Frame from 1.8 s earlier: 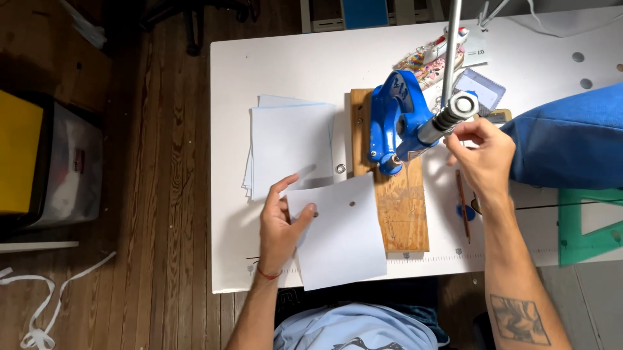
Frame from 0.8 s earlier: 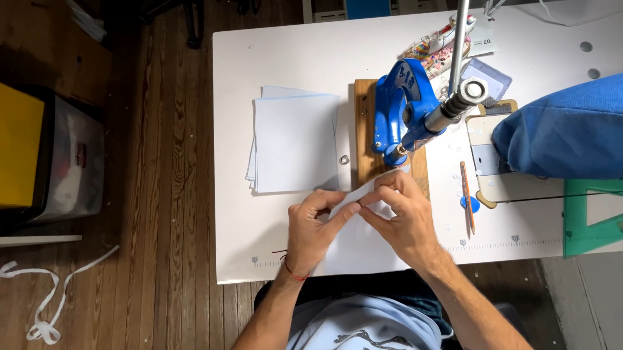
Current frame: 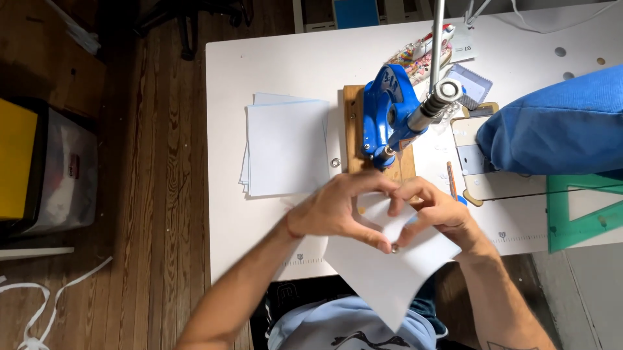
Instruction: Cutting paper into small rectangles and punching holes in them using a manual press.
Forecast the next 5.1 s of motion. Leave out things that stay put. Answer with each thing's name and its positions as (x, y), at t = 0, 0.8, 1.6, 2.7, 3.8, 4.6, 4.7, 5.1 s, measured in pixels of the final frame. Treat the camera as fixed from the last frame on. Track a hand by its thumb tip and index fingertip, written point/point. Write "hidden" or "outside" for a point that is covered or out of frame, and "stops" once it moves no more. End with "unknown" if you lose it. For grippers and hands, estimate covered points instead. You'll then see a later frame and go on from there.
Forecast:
white paper sheet with punched holes: (391, 259) (369, 221) (381, 193) (379, 184) (384, 185) stops
small metal eyelet: (394, 248) (384, 203) (392, 156) hidden hidden hidden hidden hidden
left hand: (390, 251)/(403, 201) (384, 208)/(375, 177) (391, 153)/(380, 127) (391, 150)/(381, 118) (393, 146)/(382, 145) stops
right hand: (402, 244)/(403, 239) (407, 193)/(392, 175) (396, 154)/(421, 140) (400, 137)/(400, 140) (449, 121)/(447, 114) (434, 128)/(445, 125) (434, 125)/(445, 123) (436, 123)/(447, 112)

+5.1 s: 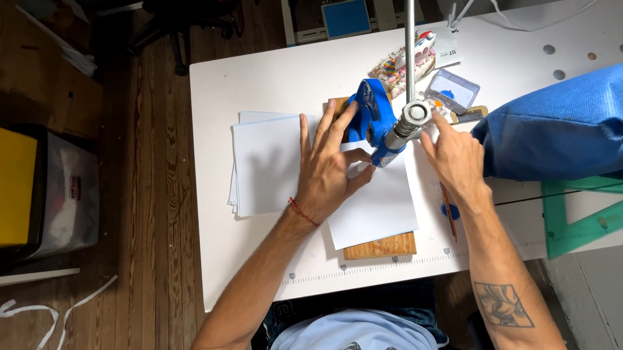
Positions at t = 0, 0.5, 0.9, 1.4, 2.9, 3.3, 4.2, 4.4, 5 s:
clear plastic bag with orange sticker: (438, 106) (438, 106) (438, 106) (438, 106) (438, 106) (435, 113) (432, 105) (433, 101) (430, 96)
right hand: (424, 132)/(435, 119) (417, 139)/(433, 120) (407, 149)/(426, 129) (410, 139)/(423, 133) (416, 147)/(418, 144) (446, 114)/(447, 108) (444, 92)/(444, 95) (443, 87)/(445, 89) (443, 80)/(440, 75)

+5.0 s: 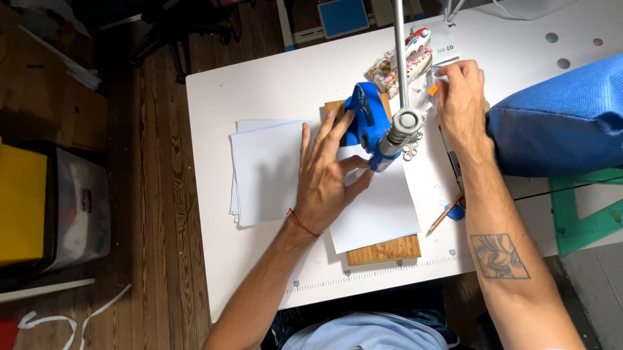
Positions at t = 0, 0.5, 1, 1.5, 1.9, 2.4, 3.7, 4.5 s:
white paper sheet with punched holes: (375, 200) (376, 198) (363, 196) (363, 196) (362, 196) (361, 196) (361, 196) (351, 198)
small metal ring washer: hidden hidden hidden hidden hidden hidden (445, 131) (371, 169)
left hand: (372, 166)/(370, 167) (371, 171)/(365, 170) (360, 168)/(354, 167) stops
right hand: (442, 78)/(439, 72) (405, 172)/(402, 173) (415, 146)/(415, 138) (412, 138)/(417, 130) (414, 144)/(419, 134) (414, 133)/(409, 130) (443, 134)/(447, 129) (376, 168)/(371, 170)

